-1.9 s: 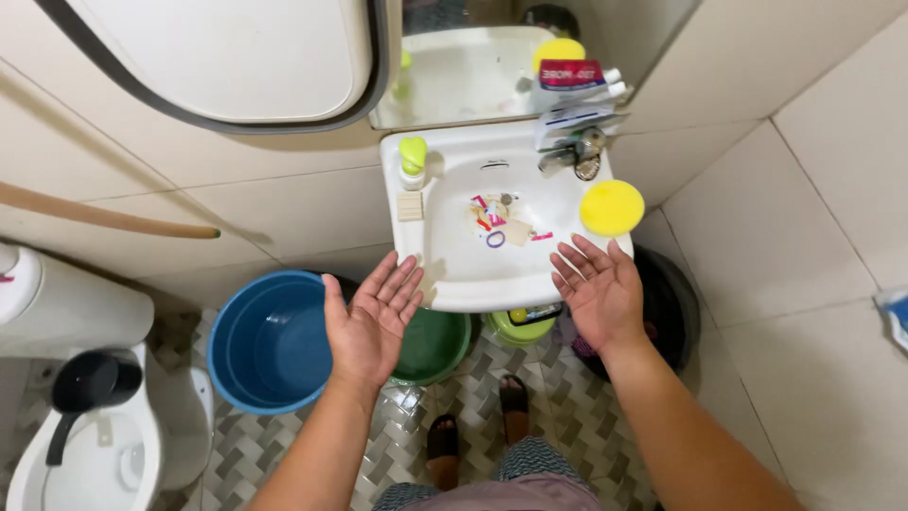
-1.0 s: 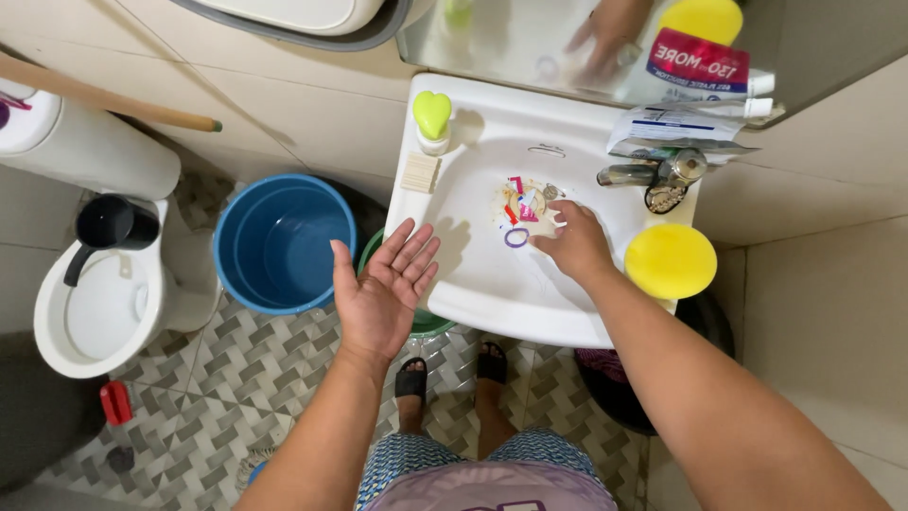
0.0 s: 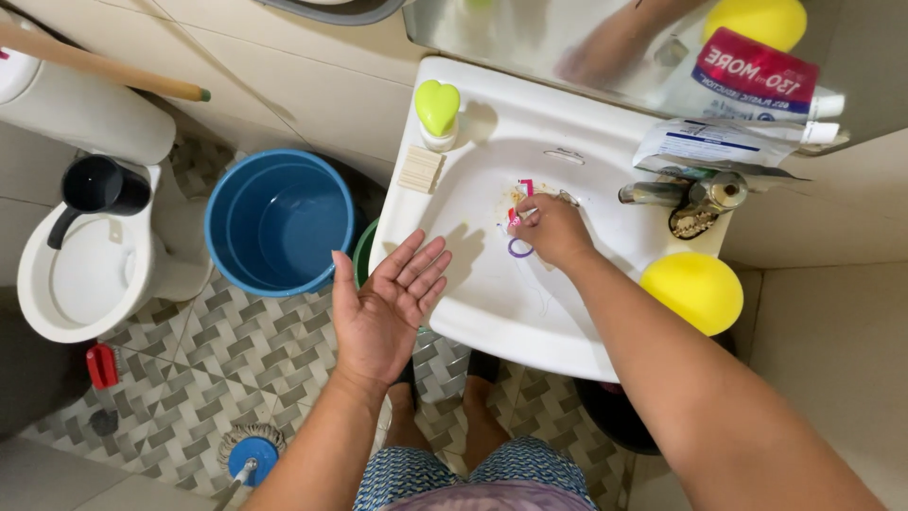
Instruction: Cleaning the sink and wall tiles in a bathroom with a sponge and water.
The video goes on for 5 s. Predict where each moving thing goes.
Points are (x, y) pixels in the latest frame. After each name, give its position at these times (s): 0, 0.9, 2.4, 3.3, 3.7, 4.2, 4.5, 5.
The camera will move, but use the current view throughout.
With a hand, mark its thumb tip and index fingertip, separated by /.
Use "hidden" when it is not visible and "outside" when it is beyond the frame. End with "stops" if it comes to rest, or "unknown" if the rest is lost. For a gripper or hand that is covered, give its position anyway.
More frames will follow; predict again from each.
pink and white wrapper scraps: (521, 214) (513, 249) (479, 244) (548, 363) outside outside outside outside
left hand: (332, 252)/(425, 233) (495, 252)/(499, 244) (474, 240)/(478, 241) (545, 358)/(549, 353) outside outside outside outside
right hand: (513, 234)/(521, 214) (507, 256)/(508, 257) (540, 205)/(537, 202) (555, 369)/(554, 362) outside outside outside outside

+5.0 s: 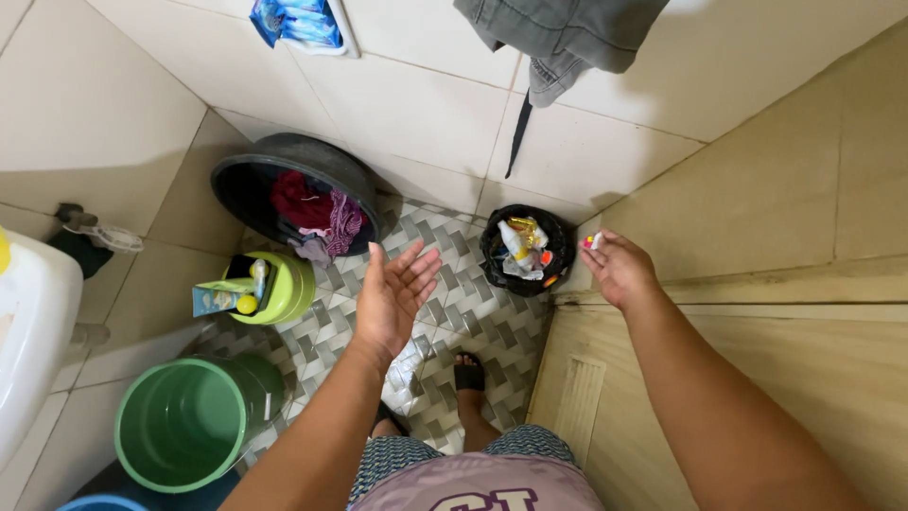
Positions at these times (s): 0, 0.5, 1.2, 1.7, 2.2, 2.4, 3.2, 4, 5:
purple hair tie: outside outside outside outside outside outside (16, 351) outside outside
left hand: (369, 245)/(423, 242) (374, 237)/(430, 233) (289, 260)/(362, 238) outside/(67, 344) outside outside outside outside outside
right hand: (600, 241)/(599, 231) (609, 221)/(610, 212) (620, 207)/(595, 199) (296, 195)/(264, 202) outside outside (10, 359)/(17, 349) outside (34, 335)/(14, 310)

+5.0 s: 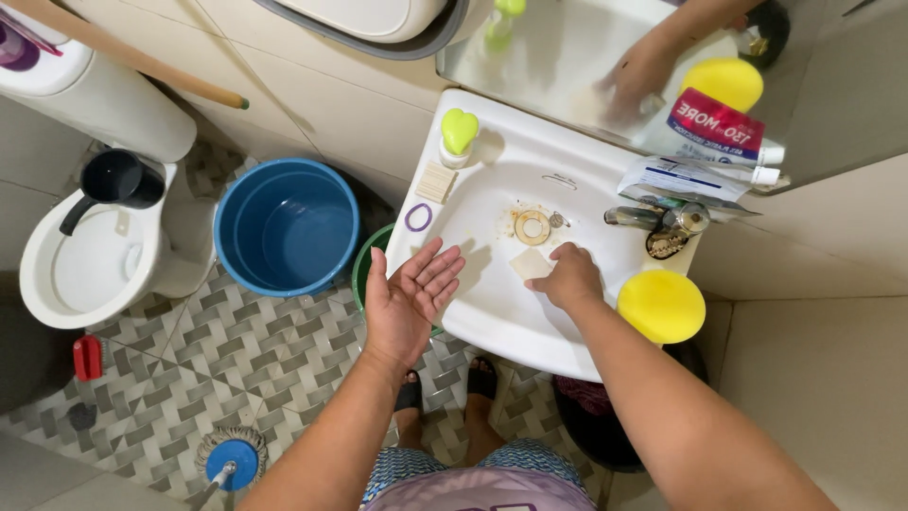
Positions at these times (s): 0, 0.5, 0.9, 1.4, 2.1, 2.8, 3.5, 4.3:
beige paper scrap: (531, 264) (525, 265) (521, 260) (493, 242) (475, 259) (374, 265) (347, 277) (443, 252)
small metal ring: hidden hidden hidden (555, 256) hidden hidden (398, 241) hidden
left hand: (372, 249)/(443, 242) (397, 239)/(459, 239) (490, 251)/(488, 241) (482, 254)/(484, 238) (462, 265)/(469, 256) (371, 274)/(376, 266) (348, 287)/(351, 280) (436, 258)/(439, 250)
right hand: (530, 286)/(553, 265) (530, 289)/(551, 261) (525, 271)/(530, 270) (573, 240)/(576, 223) (547, 268)/(554, 261) (432, 238)/(433, 234) (404, 240)/(417, 237) (508, 246)/(499, 237)

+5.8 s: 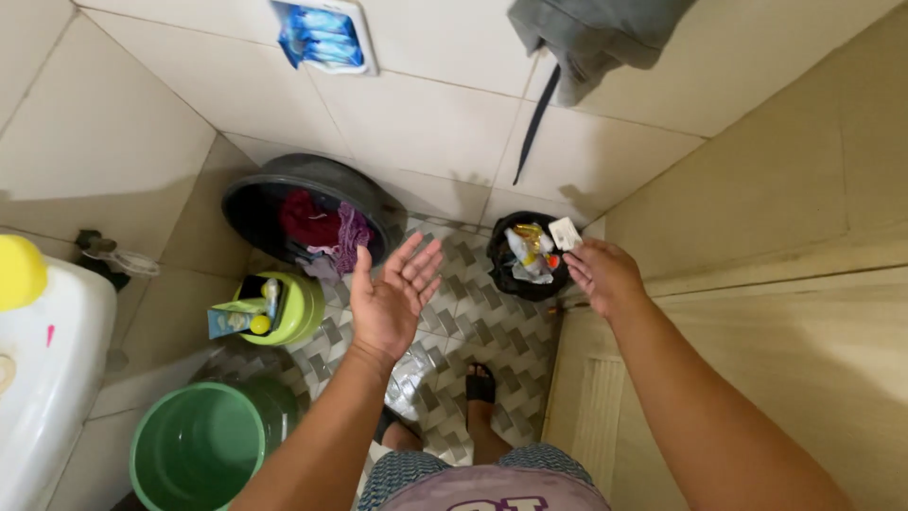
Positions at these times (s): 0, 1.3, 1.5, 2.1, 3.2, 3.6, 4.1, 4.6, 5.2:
left hand: (359, 247)/(421, 233) outside outside outside outside outside outside outside outside
right hand: (580, 248)/(585, 245) (112, 255)/(108, 268) outside outside outside outside outside outside outside

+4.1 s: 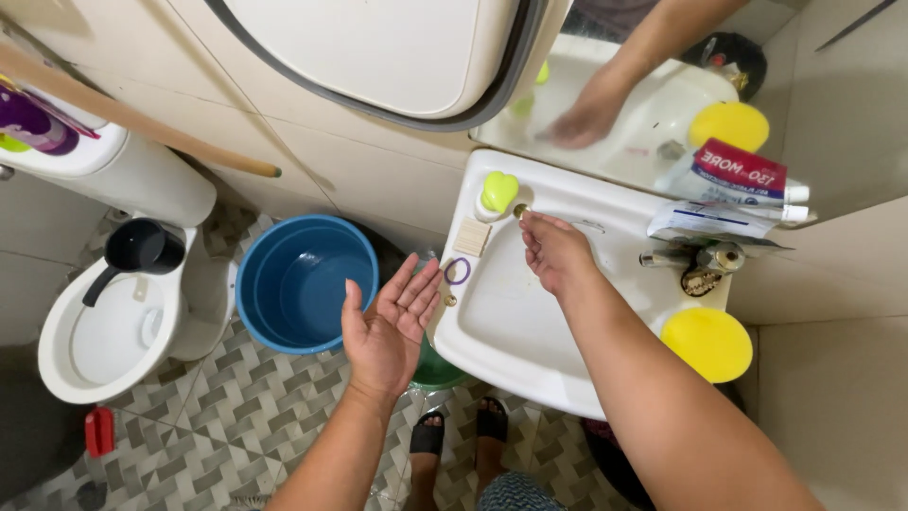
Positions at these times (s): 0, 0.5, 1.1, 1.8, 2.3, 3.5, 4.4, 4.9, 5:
round coin: (521, 212) (515, 207) (524, 192) stops
pink wrapper strip: (596, 323) (596, 323) (596, 323) (596, 323) (572, 301) outside hidden hidden hidden
left hand: (346, 279)/(418, 255) (335, 289)/(409, 266) (377, 271)/(454, 260) (469, 271)/(532, 273) (447, 274)/(516, 274) outside outside (645, 497)/(720, 509) (596, 436)/(672, 443)
right hand: (524, 216)/(529, 214) (510, 204)/(519, 217) (575, 323)/(578, 315) (608, 325)/(610, 314) (579, 309)/(579, 311) outside outside outside outside

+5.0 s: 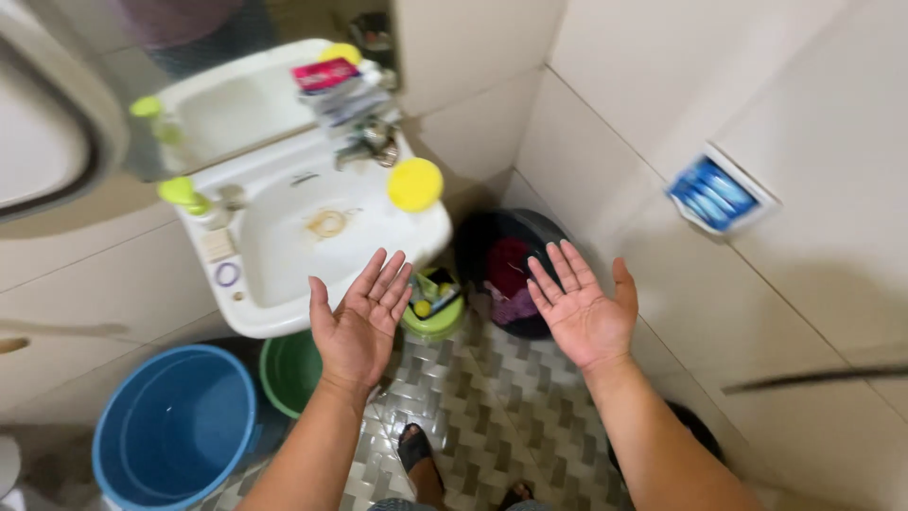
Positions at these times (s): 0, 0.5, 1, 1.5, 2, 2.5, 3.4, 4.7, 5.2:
thin wire clip: (341, 209) (341, 209) (341, 209) (303, 193) (261, 175) (212, 154) (198, 147) hidden hidden
round yellow sponge: (414, 185) (414, 185) (414, 185) (414, 185) (414, 185) (414, 185) (406, 180) outside outside
left hand: (310, 277)/(389, 251) (175, 281)/(257, 246) (193, 265)/(259, 234) (174, 270)/(239, 237) (150, 285)/(212, 245) (130, 306)/(195, 261) (181, 225)/(251, 196) outside outside
right hand: (623, 257)/(564, 241) (384, 206)/(380, 205) (358, 212)/(363, 205) (360, 214)/(364, 214) (249, 177)/(256, 176) (240, 165)/(240, 169) (398, 211)/(393, 165) outside outside

